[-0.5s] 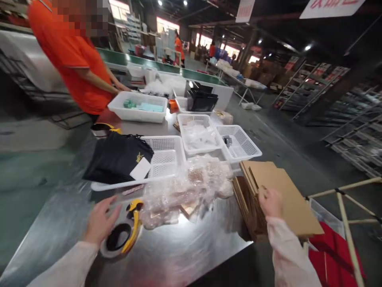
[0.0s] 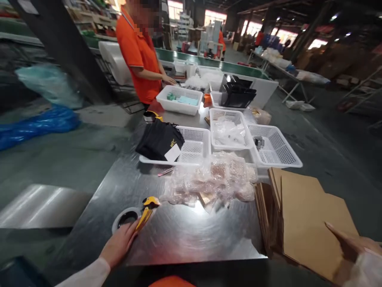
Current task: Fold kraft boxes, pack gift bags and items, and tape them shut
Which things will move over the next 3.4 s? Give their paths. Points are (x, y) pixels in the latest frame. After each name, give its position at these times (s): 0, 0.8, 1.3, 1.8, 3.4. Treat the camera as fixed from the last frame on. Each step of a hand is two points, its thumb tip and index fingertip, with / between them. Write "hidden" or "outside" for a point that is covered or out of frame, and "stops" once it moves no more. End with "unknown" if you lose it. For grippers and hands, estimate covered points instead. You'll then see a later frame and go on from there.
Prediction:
yellow tape dispenser: (136, 218) (78, 218) (78, 218) (78, 218) (111, 202)
kraft cardboard box: (264, 241) (122, 285) (113, 277) (109, 266) (134, 239)
left hand: (136, 230)/(141, 221) (157, 216)/(162, 192) (138, 212)/(152, 186) (124, 228)/(121, 234) (109, 220)/(108, 204)

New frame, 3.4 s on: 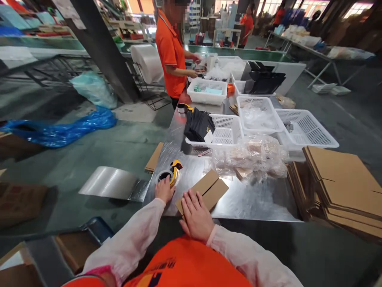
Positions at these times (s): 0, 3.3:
kraft cardboard box: (204, 193) (217, 202)
left hand: (173, 186)/(169, 176) (186, 218)/(192, 203)
right hand: (177, 221)/(180, 199) (224, 169)/(220, 181)

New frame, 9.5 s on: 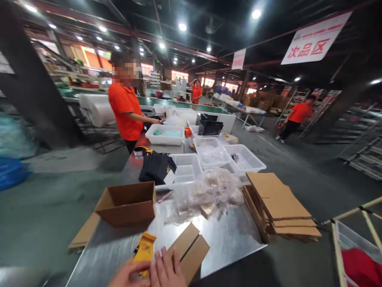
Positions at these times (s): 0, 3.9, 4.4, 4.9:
kraft cardboard box: (188, 254) (182, 253) (181, 255) (135, 250)
right hand: (149, 283)/(150, 259) (190, 215)/(198, 229) (188, 220)/(192, 250) (159, 254)/(157, 218)

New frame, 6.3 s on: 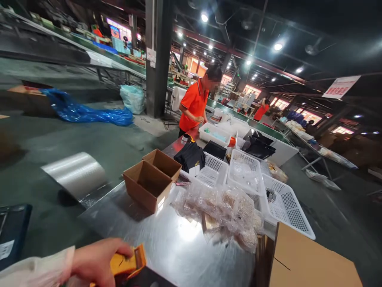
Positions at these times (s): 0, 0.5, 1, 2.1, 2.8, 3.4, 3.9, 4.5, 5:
yellow tape dispenser: (124, 265) (204, 216) (197, 219) (177, 233) (179, 225) (184, 205) (196, 219) (219, 248) (166, 258)
kraft cardboard box: hidden (201, 249) (174, 254) (161, 269) (181, 250) (196, 258) (201, 279) outside outside
left hand: outside/(132, 257) (211, 234)/(198, 232) (197, 244)/(194, 232) (176, 247)/(176, 246) (170, 242)/(176, 236) (171, 225)/(189, 207) unknown

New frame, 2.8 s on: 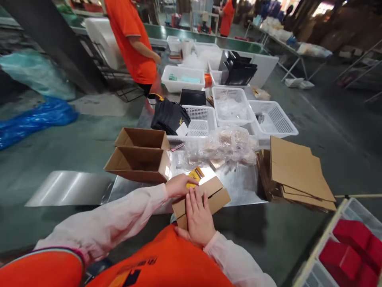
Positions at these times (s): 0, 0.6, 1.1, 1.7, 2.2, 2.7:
yellow tape dispenser: (194, 177) (189, 162) (205, 168) (235, 178) (194, 203) (193, 205)
kraft cardboard box: (202, 199) (199, 200) (192, 201) (206, 202) (205, 211) (210, 208)
left hand: (193, 191)/(196, 184) (186, 182)/(194, 161) unknown
right hand: (174, 226)/(185, 192) (172, 221)/(182, 193) (173, 209)/(177, 192) (196, 193)/(191, 185) (215, 185)/(208, 191) (212, 194)/(207, 191)

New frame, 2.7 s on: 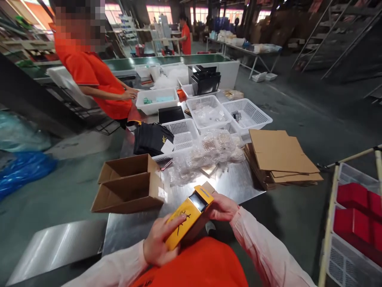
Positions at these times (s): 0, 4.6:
yellow tape dispenser: (187, 217) (199, 185)
kraft cardboard box: (281, 151) (265, 171)
left hand: (174, 241)/(184, 219) (205, 189)/(203, 182)
right hand: (201, 200)/(197, 199) (281, 158)/(274, 154)

